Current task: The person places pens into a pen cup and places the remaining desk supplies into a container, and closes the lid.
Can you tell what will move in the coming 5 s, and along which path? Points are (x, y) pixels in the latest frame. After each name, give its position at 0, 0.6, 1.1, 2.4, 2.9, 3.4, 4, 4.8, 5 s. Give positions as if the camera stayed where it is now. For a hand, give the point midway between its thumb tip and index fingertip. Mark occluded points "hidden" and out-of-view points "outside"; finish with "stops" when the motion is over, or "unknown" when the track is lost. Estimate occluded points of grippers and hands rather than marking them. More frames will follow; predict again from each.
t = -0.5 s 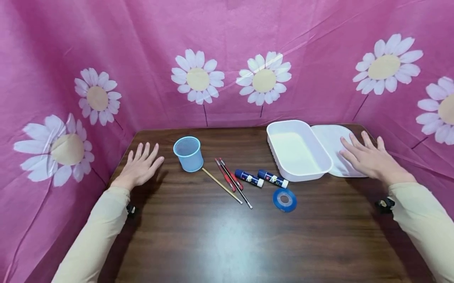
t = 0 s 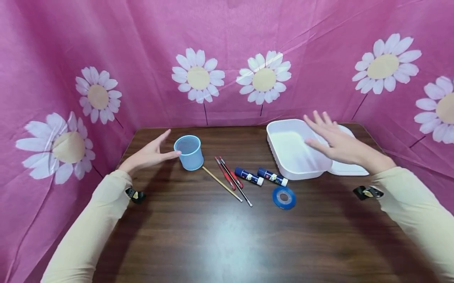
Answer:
red pen: (232, 173) (232, 173) (232, 173) (232, 173) (232, 173) (232, 173) (231, 168) (199, 147) (193, 143)
left hand: (176, 140) (186, 145) (190, 149) (184, 152) stops
right hand: (313, 130) (266, 158) (259, 167) (259, 174) (235, 164) (227, 167) (227, 157) (208, 126) (205, 124)

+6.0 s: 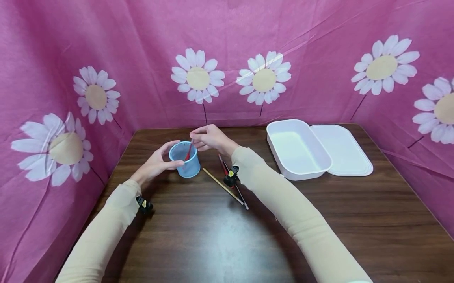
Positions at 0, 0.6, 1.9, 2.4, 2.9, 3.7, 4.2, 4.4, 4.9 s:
red pen: (225, 169) (225, 169) (228, 173) (229, 170) (227, 166) (216, 164) (205, 141) (200, 137) (195, 142)
right hand: (192, 136) (198, 134) (224, 164) (225, 162) (221, 156) (218, 147) (213, 125) (210, 120) (201, 127)

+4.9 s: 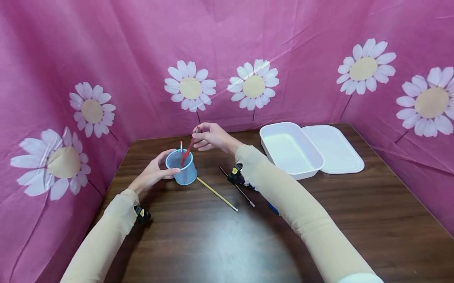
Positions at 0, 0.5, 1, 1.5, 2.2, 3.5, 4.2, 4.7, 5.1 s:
red pen: (189, 148) (189, 156) (182, 159) stops
black pencil: (237, 187) (237, 187) (237, 187) (237, 187) (237, 186) (235, 188) (230, 184) (220, 176) (206, 171)
right hand: (195, 134) (191, 141) (190, 145) (198, 148) (221, 170) (224, 170) (220, 160) (216, 151) (207, 145)

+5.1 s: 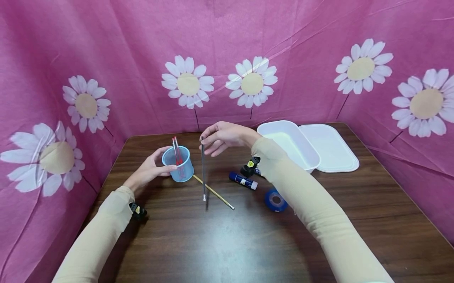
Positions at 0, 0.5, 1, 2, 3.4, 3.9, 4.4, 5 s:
black pencil: (204, 169) (189, 152) (185, 134) (188, 148) (183, 150) stops
right hand: (204, 142) (197, 123) (197, 109) (193, 131) (203, 181) (205, 183) (206, 184) (203, 178)

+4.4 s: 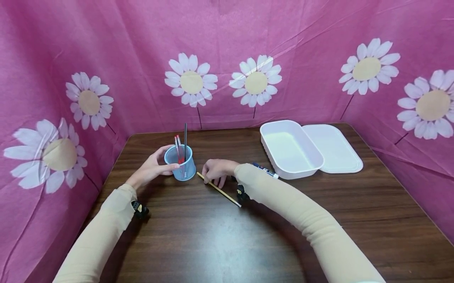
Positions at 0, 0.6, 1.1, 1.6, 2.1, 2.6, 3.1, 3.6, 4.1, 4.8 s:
yellow pencil: (219, 190) (216, 189) (205, 168) (202, 155) (192, 141) (189, 137) (190, 145) stops
left hand: (179, 156) (179, 157) (179, 156) (179, 157) (179, 157) (179, 157) (179, 157) (179, 157) (179, 155) (210, 142)
right hand: (209, 183) (206, 178) (202, 152) (203, 137) (200, 122) (195, 123) (195, 132) (196, 135) (203, 127) (259, 115)

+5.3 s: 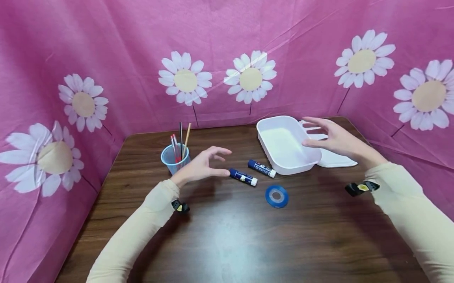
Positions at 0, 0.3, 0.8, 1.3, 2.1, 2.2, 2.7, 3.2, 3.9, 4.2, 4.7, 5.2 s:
blue and white glue stick: (243, 177) (243, 177) (243, 177) (245, 177) (246, 177) (246, 177) (249, 177) (256, 164) (265, 145) (275, 140) (289, 139) (291, 148)
left hand: (234, 163) (237, 172) (240, 174) (243, 175) (245, 177) (245, 177) (249, 178) (252, 164) (267, 140) (283, 132) (298, 129) (300, 141)
right hand: (308, 131) (320, 143) (317, 150) (318, 150) (316, 151) (316, 151) (317, 152) stops

